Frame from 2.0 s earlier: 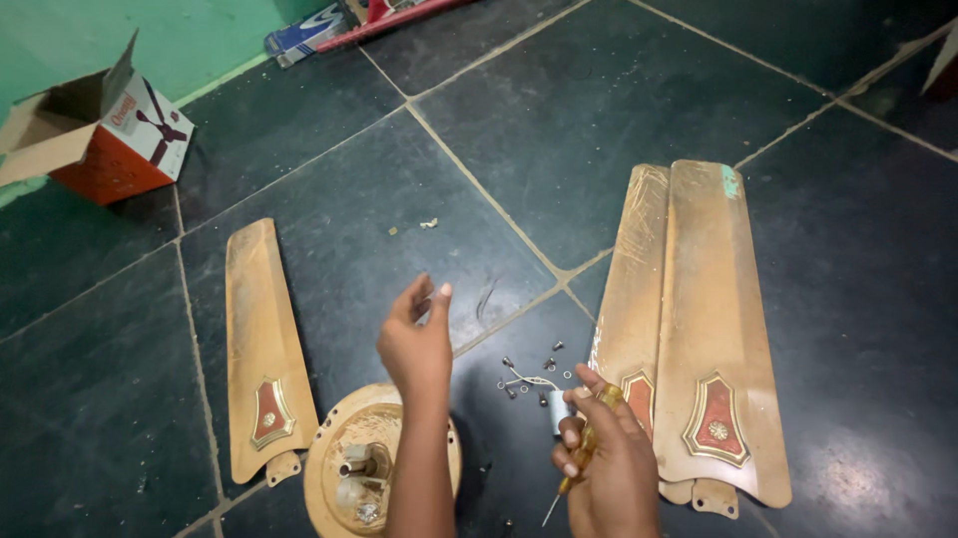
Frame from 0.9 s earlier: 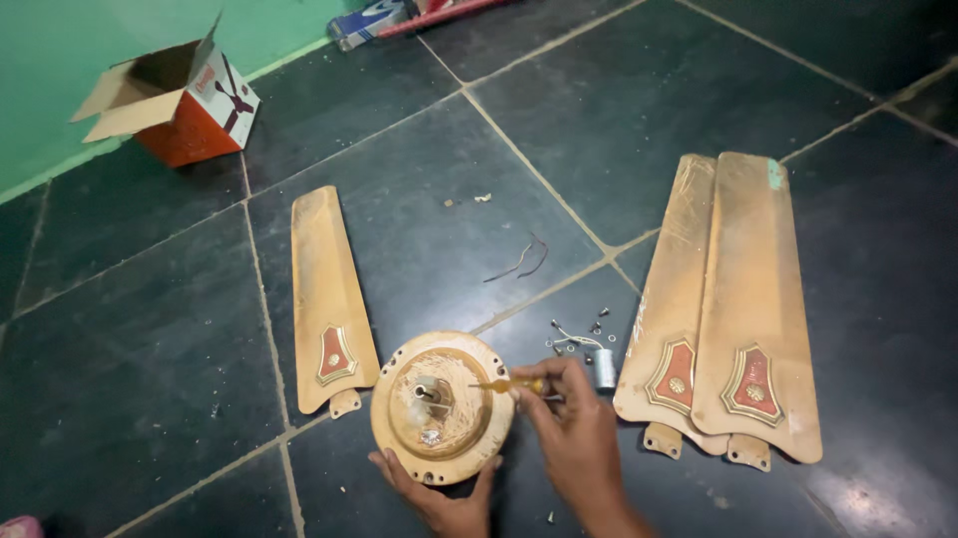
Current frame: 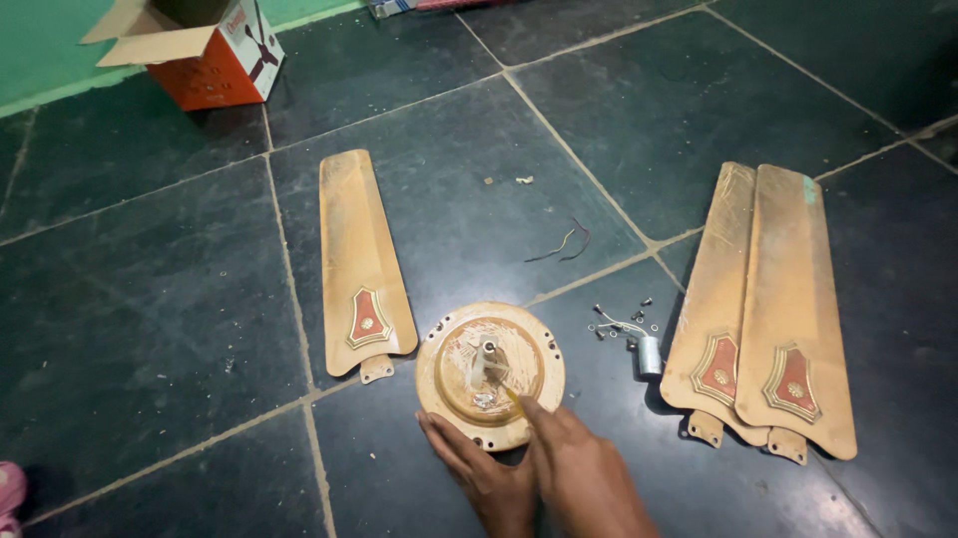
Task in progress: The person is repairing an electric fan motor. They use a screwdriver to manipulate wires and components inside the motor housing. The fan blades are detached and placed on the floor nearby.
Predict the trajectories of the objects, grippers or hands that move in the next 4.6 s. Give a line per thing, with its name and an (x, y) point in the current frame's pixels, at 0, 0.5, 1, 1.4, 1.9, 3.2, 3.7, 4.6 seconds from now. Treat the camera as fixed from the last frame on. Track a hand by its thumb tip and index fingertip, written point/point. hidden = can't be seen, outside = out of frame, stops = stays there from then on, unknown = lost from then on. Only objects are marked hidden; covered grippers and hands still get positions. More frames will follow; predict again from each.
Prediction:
left hand: (534, 426)/(430, 417) (541, 430)/(437, 415) (550, 431)/(451, 407) (538, 423)/(476, 401) (537, 423)/(493, 402) stops
right hand: (535, 435)/(524, 390) (538, 423)/(542, 393) (541, 417)/(521, 380) (537, 428)/(526, 390) (540, 437)/(521, 385) (542, 448)/(523, 394) stops

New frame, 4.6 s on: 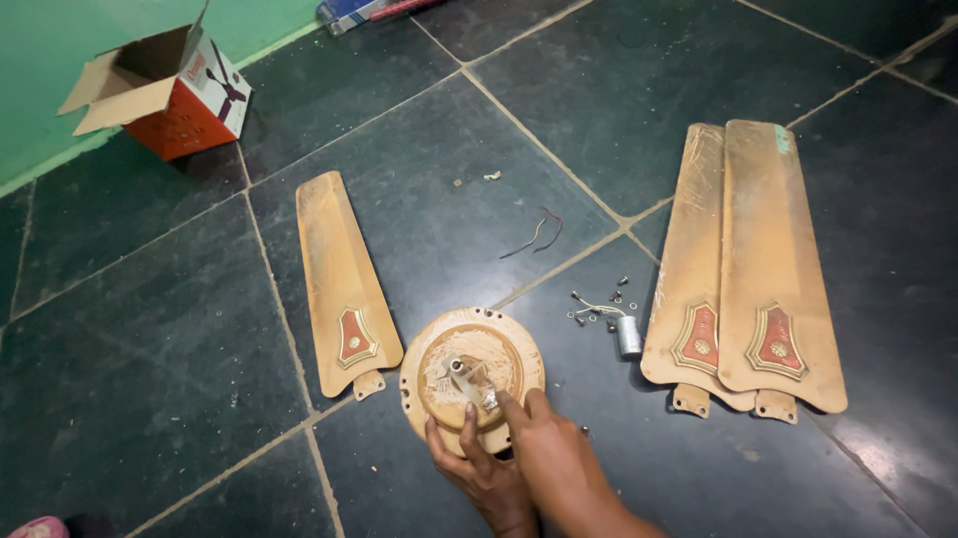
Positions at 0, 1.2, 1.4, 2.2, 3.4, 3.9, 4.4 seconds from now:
yellow-handled screwdriver: hidden (506, 376) (551, 337) (556, 331) (509, 405) hidden hidden
right hand: (525, 442)/(502, 388) (514, 376)/(495, 366) (541, 361)/(536, 330) (558, 350)/(557, 318) (526, 434)/(505, 391) (511, 443)/(506, 395) (493, 463)/(511, 394)

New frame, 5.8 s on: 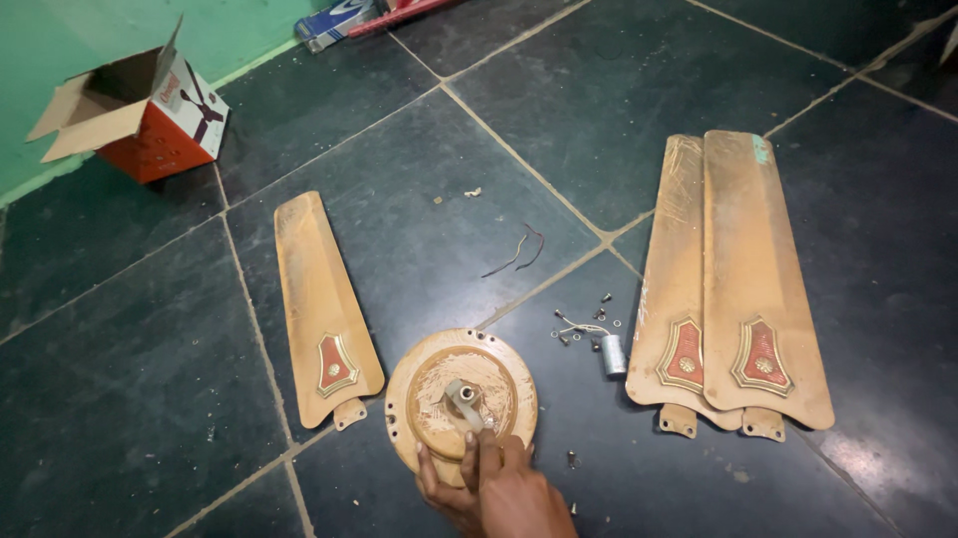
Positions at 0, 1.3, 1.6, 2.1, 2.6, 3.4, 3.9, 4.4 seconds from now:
yellow-handled screwdriver: hidden hidden hidden hidden hidden (531, 390) (522, 419) (562, 402)
left hand: (524, 445)/(471, 433) (497, 442)/(465, 434) (500, 443)/(466, 433) (506, 443)/(466, 430) (508, 437)/(460, 435) (519, 437)/(448, 435) (521, 438)/(446, 431) (497, 485)/(423, 489)
right hand: (479, 480)/(492, 432) (487, 464)/(496, 415) (488, 466)/(498, 417) (480, 467)/(497, 414) (480, 479)/(485, 426) (540, 408)/(522, 363) (529, 436)/(506, 393) (561, 412)/(545, 373)

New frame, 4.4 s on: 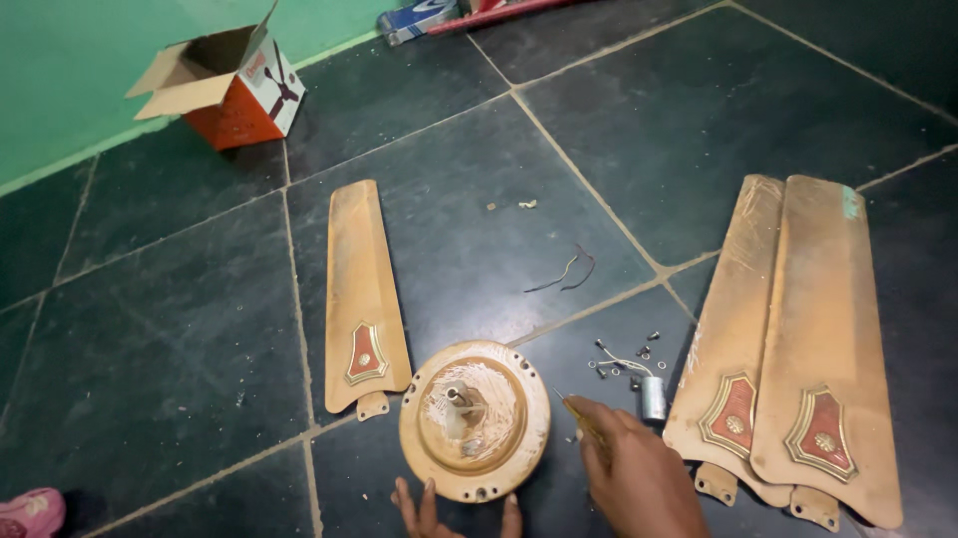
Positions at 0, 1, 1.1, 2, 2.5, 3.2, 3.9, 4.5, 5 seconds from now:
yellow-handled screwdriver: (587, 426) (628, 394) (633, 390) (701, 332) (675, 337) (715, 354) (678, 366) (623, 405) (597, 429)
small dark metal screw: (586, 484) (586, 484) (586, 484) (586, 484) (586, 484) (586, 484) (594, 423) (574, 457) (577, 458)
small dark metal screw: hidden outside (580, 520) (587, 407) stops
left hand: (506, 494)/(432, 482) (600, 536)/(573, 515) (605, 517)/(580, 496) (570, 477)/(555, 460) (621, 461)/(584, 420) (617, 420)/(597, 401) (607, 421)/(601, 409) (590, 466)/(569, 446) (588, 470)/(572, 454)
right hand: (584, 436)/(574, 393) (627, 400)/(616, 367) (633, 396)/(622, 361) (687, 353)/(695, 313) (670, 363)/(669, 327) (718, 353)/(707, 326) (671, 361)/(665, 346) (615, 416)/(626, 420) (606, 446)/(608, 441)

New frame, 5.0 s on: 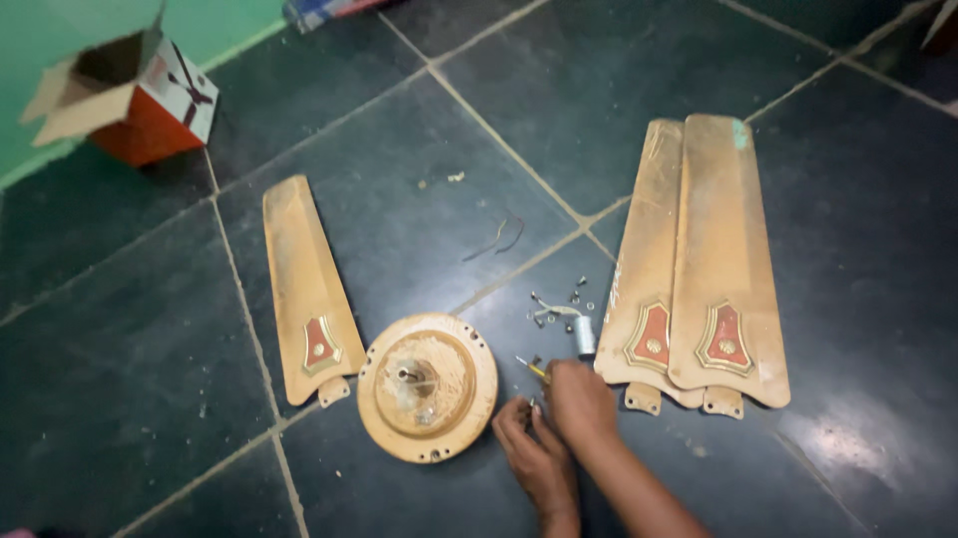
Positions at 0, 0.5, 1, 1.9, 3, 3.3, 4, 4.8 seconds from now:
yellow-handled screwdriver: (540, 374) (583, 364) (541, 345) (506, 359) (508, 360) (518, 358) (515, 387) (519, 375)
small dark metal screw: (530, 403) (533, 407) (535, 410) (494, 379) (495, 381) (501, 372) (494, 381) (493, 371)
left hand: (534, 409)/(519, 398) (535, 415)/(522, 404) (533, 417)/(524, 401) (487, 388)/(487, 374) (486, 389)/(480, 376) (504, 386)/(483, 363) (496, 387)/(475, 373) (497, 378)/(483, 360)
right hand: (550, 386)/(552, 382) (567, 389)/(575, 379) (525, 362)/(524, 357) (494, 368)/(489, 367) (503, 367)/(497, 371) (510, 357)/(508, 370) (500, 368)/(499, 379) (504, 358)/(506, 372)

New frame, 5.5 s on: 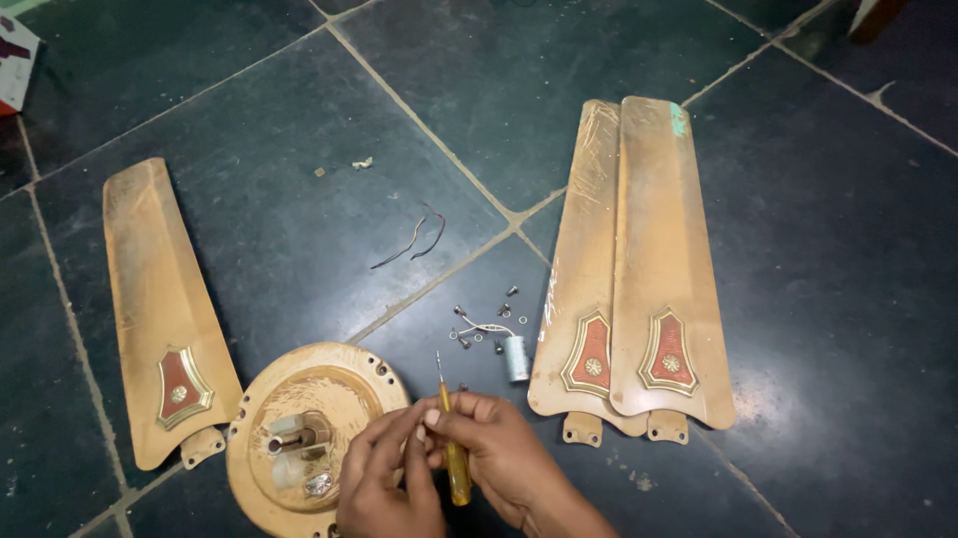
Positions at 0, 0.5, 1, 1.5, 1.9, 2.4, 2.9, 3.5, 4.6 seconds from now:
yellow-handled screwdriver: (451, 433) (460, 429) (484, 403) (506, 381) (492, 377) (528, 362) (497, 402) (481, 421) (479, 431)
small dark metal screw: (424, 429) (419, 423) (417, 427) (456, 425) (459, 427) (463, 430) (468, 433) hidden hidden
small dark metal screw: (453, 391) (453, 391) (453, 391) (453, 391) (453, 391) (462, 395) (454, 419) (432, 433) (432, 434)
left hand: (416, 430)/(416, 401) (423, 433)/(412, 400) (417, 439)/(407, 419) (454, 431)/(447, 417) (450, 431)/(435, 411) (472, 403)/(456, 387) (455, 429)/(447, 416) (428, 447)/(416, 434) (419, 447)/(410, 436)
right hand: (433, 411)/(419, 417) (436, 414)/(423, 413) (466, 384)/(463, 377) (488, 385)/(492, 373) (474, 375)/(472, 363) (494, 362)/(486, 349) (478, 413)/(482, 398) (445, 428)/(437, 426) (442, 429)/(436, 429)

